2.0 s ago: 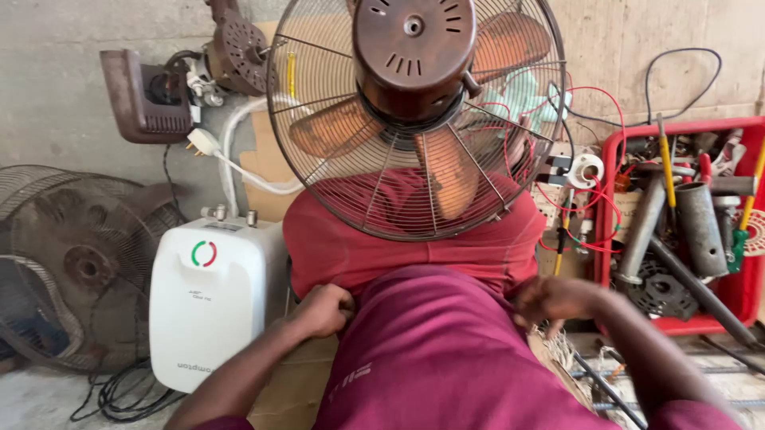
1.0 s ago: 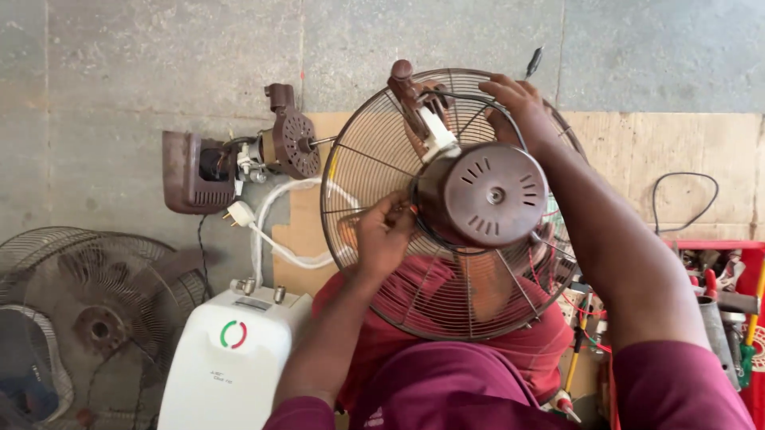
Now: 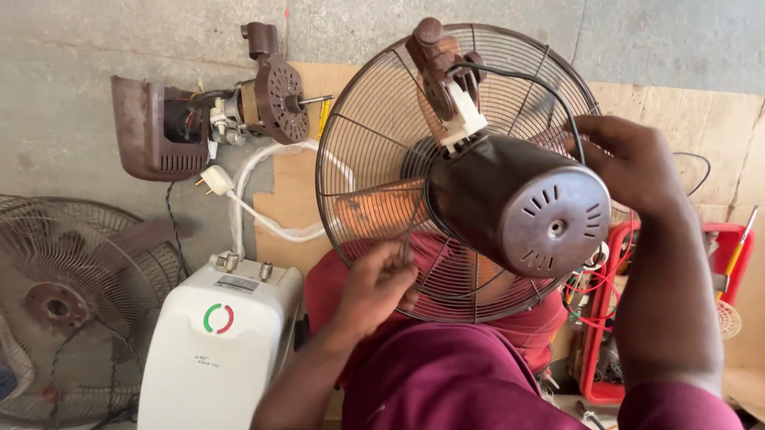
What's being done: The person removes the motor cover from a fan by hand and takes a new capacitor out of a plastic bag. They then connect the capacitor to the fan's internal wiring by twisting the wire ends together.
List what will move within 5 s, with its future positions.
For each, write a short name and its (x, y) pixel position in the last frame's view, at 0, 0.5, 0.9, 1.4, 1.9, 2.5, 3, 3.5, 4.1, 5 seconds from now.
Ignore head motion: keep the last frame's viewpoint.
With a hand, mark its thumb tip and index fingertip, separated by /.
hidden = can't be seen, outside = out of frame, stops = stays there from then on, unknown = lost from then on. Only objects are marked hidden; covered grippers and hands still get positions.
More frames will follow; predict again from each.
brown caged fan with orange blades: (460, 173) (469, 190) stops
black power cord with plug: (544, 87) (425, 256) (571, 289) (561, 272) (546, 257) (622, 239) (675, 292) (489, 151) (542, 32) outside
left hand: (415, 270)/(413, 263) (433, 333)/(425, 333) (433, 270)/(420, 231) (474, 336)/(472, 323) (512, 306)/(472, 258) (555, 332)/(572, 307) (614, 375)/(579, 314) (446, 206)/(433, 207) (483, 46)/(479, 49) (384, 42)/(384, 47)
right hand: (571, 153)/(568, 130) (558, 239)/(551, 227) (555, 317)/(547, 303) (652, 217)/(649, 198) (560, 398)/(550, 263) (615, 248)/(610, 230) (721, 304)/(705, 264) (645, 321)/(660, 282) (580, 149)/(563, 146) (493, 66)/(481, 56)

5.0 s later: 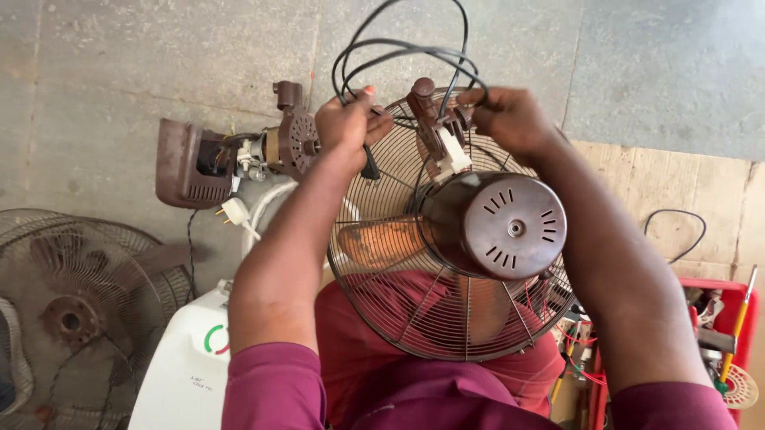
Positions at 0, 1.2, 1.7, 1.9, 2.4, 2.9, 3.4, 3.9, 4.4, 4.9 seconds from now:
brown caged fan with orange blades: (452, 223) (452, 223) (452, 223) (452, 223) (452, 223) (461, 230) (460, 225) (465, 227) (467, 228) (474, 231)
brown round motor cover: (497, 225) (497, 225) (497, 225) (497, 225) (497, 225) (499, 236) (504, 245) (517, 245) (510, 245) (547, 255)
black power cord with plug: (406, 50) (484, 106) (449, 121) (502, 109) (414, 84) (294, 77) (274, 153) (283, 140) stops
left hand: (371, 93)/(372, 97) (435, 195)/(439, 170) (415, 212)/(422, 216) (414, 206)/(408, 178) (329, 75)/(339, 72) (271, 128)/(287, 126) (327, 270)/(292, 256) (553, 317)/(545, 202) (514, 312)/(544, 199) (560, 326)/(609, 213)
right hand: (469, 113)/(459, 105) (530, 66)/(525, 50) (556, 204)/(548, 162) (680, 182)/(672, 173) (547, 186)/(560, 124) (487, 293)/(557, 195) (561, 329)/(588, 213) (579, 239)/(561, 248) (569, 274)/(572, 249) (582, 289)/(588, 259)

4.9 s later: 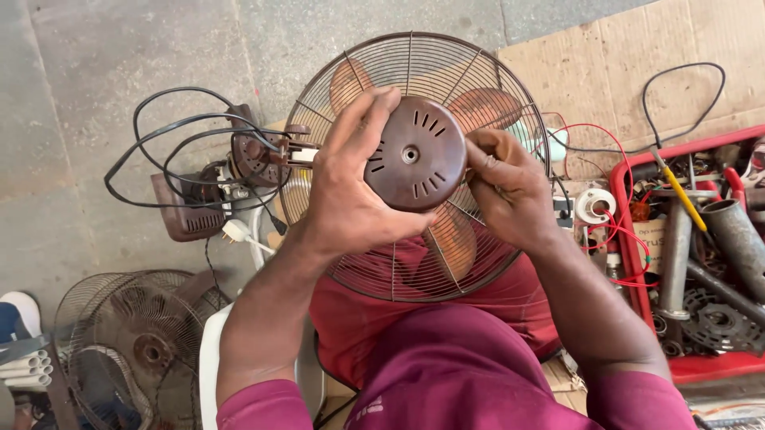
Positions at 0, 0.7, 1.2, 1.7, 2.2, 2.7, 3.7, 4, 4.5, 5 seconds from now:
brown caged fan with orange blades: (414, 166) (384, 171) stops
brown round motor cover: (414, 155) (143, 174) (242, 305) (275, 280) (277, 242) (269, 241) (236, 271) stops
black box capacitor: hidden (420, 144) (420, 144) (420, 144) (420, 144) (474, 193) (416, 204) hidden hidden hidden
left hand: (429, 214)/(396, 88) (15, 248)/(22, 163) (191, 286)/(212, 273) (257, 239)/(263, 249) (264, 237)/(263, 232) (249, 237)/(240, 231) (389, 190)/(390, 174) (427, 188)/(421, 166) (458, 182)/(461, 167) (455, 165)/(460, 160)
right hand: (476, 177)/(452, 145) (539, 195)/(542, 160) (535, 194)/(538, 181) (406, 197)/(402, 199) (458, 165)/(458, 167) (449, 196)/(461, 165) (416, 209)/(421, 208) (428, 218)/(428, 212) (463, 185)/(440, 166) (493, 156)/(488, 142)

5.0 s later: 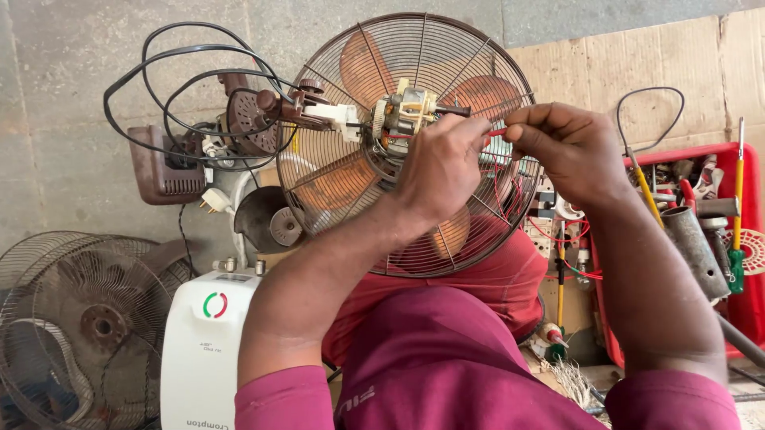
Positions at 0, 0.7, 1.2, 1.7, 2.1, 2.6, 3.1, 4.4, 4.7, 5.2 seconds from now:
black box capacitor: hidden hidden hidden hidden hidden hidden hidden (432, 185) (420, 195) (454, 190)
left hand: (482, 137)/(486, 133) (473, 127)/(474, 125) (470, 143)/(471, 141) (463, 159)/(469, 146) (469, 158)/(473, 150) (462, 166)/(471, 167) (455, 167)/(472, 163) (365, 164)/(365, 142) (411, 201)/(407, 185) (446, 175)/(443, 168)
right hand: (517, 132)/(512, 120) (506, 142)/(515, 123) (479, 152)/(478, 135) (476, 159)/(479, 145) (480, 165)/(479, 151) (486, 169)/(485, 160) (492, 165)/(488, 172) (546, 142)/(536, 148) (435, 201)/(448, 172) (477, 202)/(468, 192)

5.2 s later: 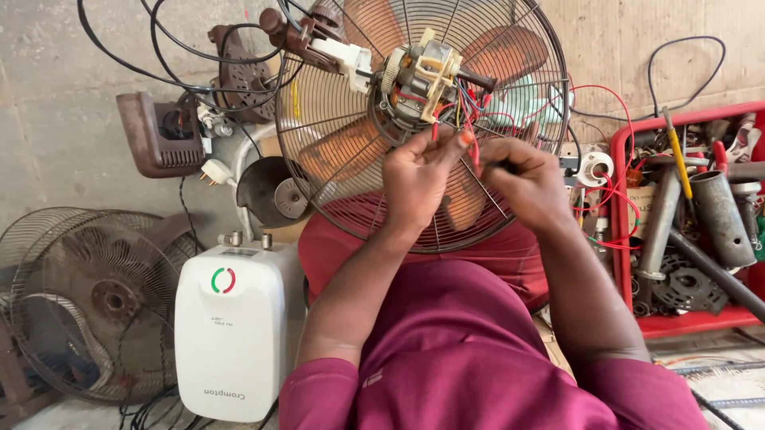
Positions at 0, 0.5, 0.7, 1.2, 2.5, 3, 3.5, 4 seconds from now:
black box capacitor: (470, 155) (511, 149) (484, 175) hidden hidden hidden hidden hidden
left hand: (460, 137)/(457, 129) (446, 135)/(448, 134) (439, 138)/(437, 128) (433, 149)/(438, 147) (405, 158)/(404, 141) (405, 166)/(408, 150) (397, 160)/(404, 155) (400, 169)/(408, 159)
right hand: (493, 167)/(482, 156) (508, 163)/(510, 147) (496, 177)/(495, 160) (428, 141)/(458, 107) (422, 179)/(432, 150) (440, 158)/(422, 169) (423, 166)/(420, 177) (425, 164)/(418, 179)

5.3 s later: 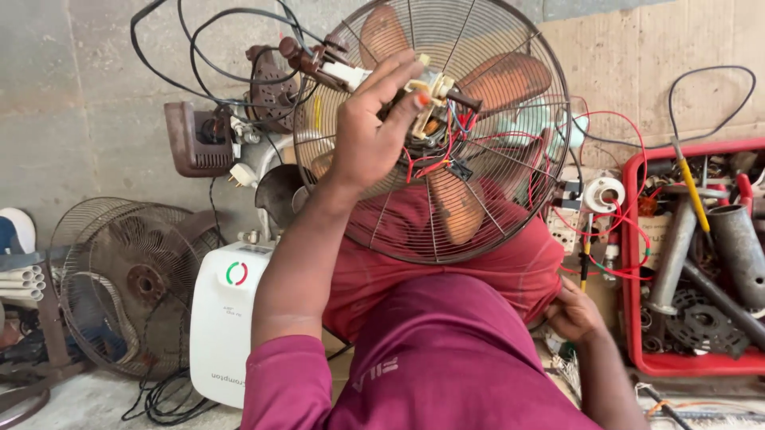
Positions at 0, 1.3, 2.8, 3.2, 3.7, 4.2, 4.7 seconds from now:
clear plastic bag with parts: hidden hidden (598, 225) (537, 219) (538, 233) (554, 246) (543, 224)
left hand: (426, 94)/(422, 64) (416, 89)/(413, 74) (526, 225)/(531, 191) (498, 217)/(506, 176) (464, 200)/(496, 189) (478, 210)/(489, 220) (527, 210)/(531, 195)
right hand: (551, 281)/(544, 269) (545, 275)/(532, 262) (602, 247)/(619, 206) (592, 221)/(608, 205) (633, 237)/(650, 221) (642, 245)/(663, 243) (553, 229)/(586, 208)

